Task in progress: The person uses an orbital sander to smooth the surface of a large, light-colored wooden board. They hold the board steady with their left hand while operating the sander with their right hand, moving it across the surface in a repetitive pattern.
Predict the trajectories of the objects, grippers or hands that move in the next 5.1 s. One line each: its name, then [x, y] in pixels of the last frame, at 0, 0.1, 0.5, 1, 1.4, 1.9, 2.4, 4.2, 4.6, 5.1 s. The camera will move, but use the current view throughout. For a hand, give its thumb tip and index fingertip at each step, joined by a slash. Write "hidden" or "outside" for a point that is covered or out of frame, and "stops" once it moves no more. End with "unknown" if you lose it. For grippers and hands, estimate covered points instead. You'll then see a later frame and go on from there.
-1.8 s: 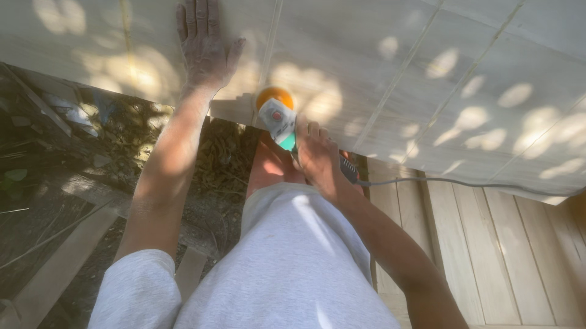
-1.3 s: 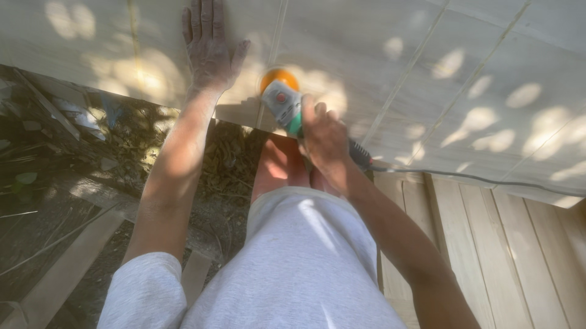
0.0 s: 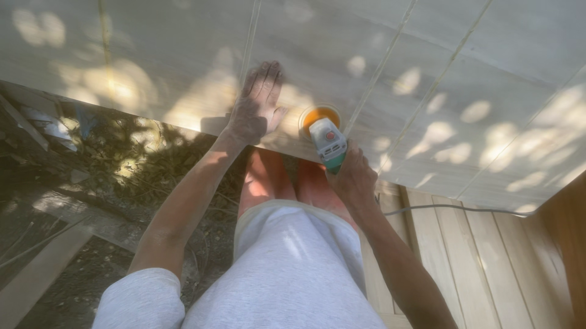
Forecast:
green and grey corded sander with orange disc: [331, 154] [342, 131] [423, 6] [399, 87] [409, 42] [396, 47] outside [348, 84] outside outside
left hand: [285, 112]/[277, 74] [291, 118]/[285, 81] [321, 97]/[306, 59] [338, 116]/[311, 83] [353, 106]/[312, 81] [370, 108]/[335, 80] [414, 112]/[399, 77] unknown
right hand: [329, 164]/[349, 140] [339, 145]/[362, 118] [403, 36]/outside [393, 100]/[415, 65] [413, 62]/[433, 16] [401, 63]/[411, 17] outside [351, 91]/[348, 71] outside outside

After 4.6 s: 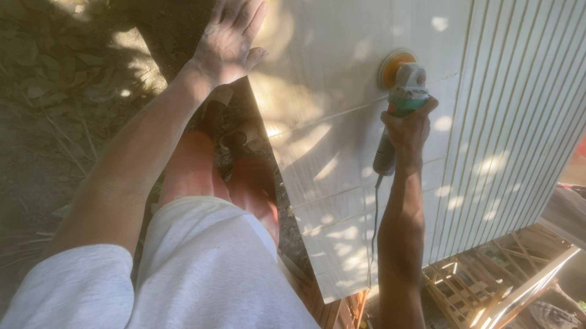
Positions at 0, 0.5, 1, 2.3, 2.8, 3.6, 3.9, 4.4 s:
green and grey corded sander with orange disc: [406, 101] [463, 96] [361, 113] [479, 52] [417, 62] [404, 57] [390, 78] [472, 44]
left hand: [265, 56]/[259, 4] [265, 55]/[261, 6] [284, 79]/[273, 31] [386, 97]/[395, 47] [334, 115]/[336, 68] [314, 25]/outside [318, 44]/outside [378, 28]/outside
right hand: [386, 113]/[423, 98] [434, 107]/[476, 98] [346, 125]/[381, 115] [449, 72]/[499, 55] [389, 76]/[431, 64] [380, 72]/[424, 59] [371, 87]/[412, 73] [437, 66]/[488, 51]

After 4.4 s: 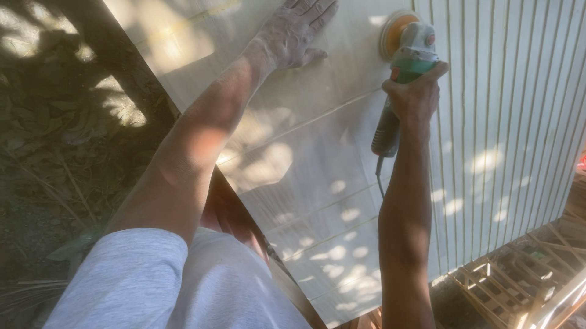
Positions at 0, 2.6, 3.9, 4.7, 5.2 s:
green and grey corded sander with orange disc: [413, 62] [250, 140] [384, 85] [239, 143] [227, 144]
left hand: [326, 55]/[334, 4] [205, 40]/[192, 13] unknown
right hand: [386, 84]/[428, 67] [257, 152]/[267, 130] [365, 100]/[401, 84] [243, 149]/[253, 128] [232, 159]/[242, 130]

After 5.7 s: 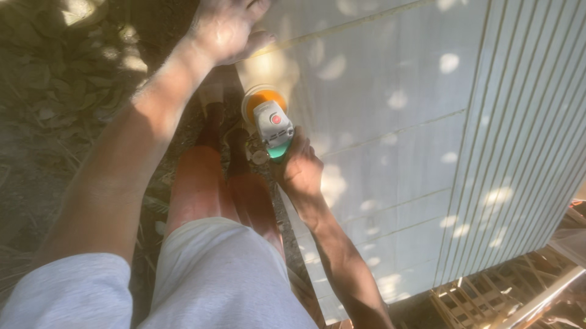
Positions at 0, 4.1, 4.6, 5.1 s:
green and grey corded sander with orange disc: [277, 142] [302, 105] [404, 81] [485, 69]
right hand: [273, 150]/[298, 129] [294, 123]/[314, 101] [384, 99]/[425, 79] [453, 84]/[500, 70]

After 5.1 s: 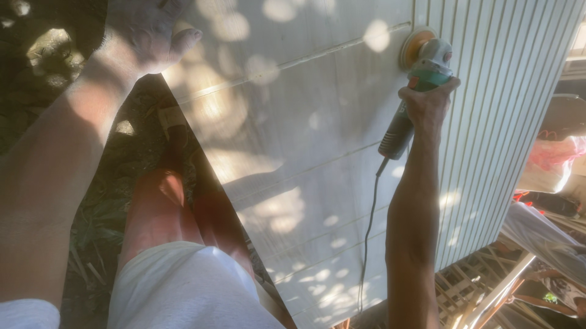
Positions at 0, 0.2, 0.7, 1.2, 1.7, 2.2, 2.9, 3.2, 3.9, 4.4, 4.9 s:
green and grey corded sander with orange disc: [428, 78] [390, 82] [247, 131] [365, 74] [387, 88] [334, 62] [378, 20] [315, 68] [275, 85] [192, 124] [227, 120]
left hand: [198, 38]/outside [198, 33]/outside [195, 68]/[188, 29] [238, 135]/[226, 89] [302, 103]/[303, 55] [271, 77]/[266, 25] [232, 70]/[209, 19] [201, 105]/[176, 56] [244, 142]/[241, 120] [203, 138]/[215, 128] [224, 138]/[236, 125]
right hand: [400, 93]/[442, 78] [367, 95]/[405, 81] [240, 144]/[271, 122] [346, 93]/[385, 78] [364, 105]/[404, 97] [316, 80]/[355, 71] [354, 39]/[404, 26] [305, 89]/[339, 68] [262, 104]/[294, 85] [193, 135]/[210, 113] [214, 136]/[236, 120]

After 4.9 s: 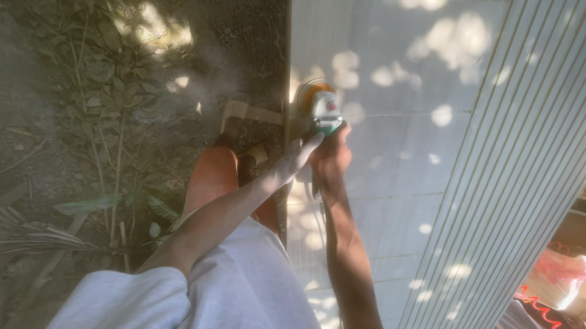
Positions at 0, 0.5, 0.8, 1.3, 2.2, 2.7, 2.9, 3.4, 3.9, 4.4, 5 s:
green and grey corded sander with orange disc: [327, 125] [359, 128] [398, 129] [450, 133] [338, 141] [304, 145] [355, 141] [332, 136] [439, 135] [444, 135] [460, 124]
left hand: [320, 138]/[323, 133] [334, 139]/[354, 135] [395, 141]/[384, 144] [394, 172]/[390, 145] [301, 65]/[312, 23] unknown
right hand: [311, 134]/[333, 128] [351, 135]/[368, 131] [379, 137]/[409, 137] [428, 145]/[471, 144] [324, 148]/[346, 144] [296, 157]/[321, 141] [339, 143]/[369, 141] [324, 149]/[351, 137] [417, 143]/[454, 141] [420, 141]/[456, 143] [434, 132]/[474, 128]

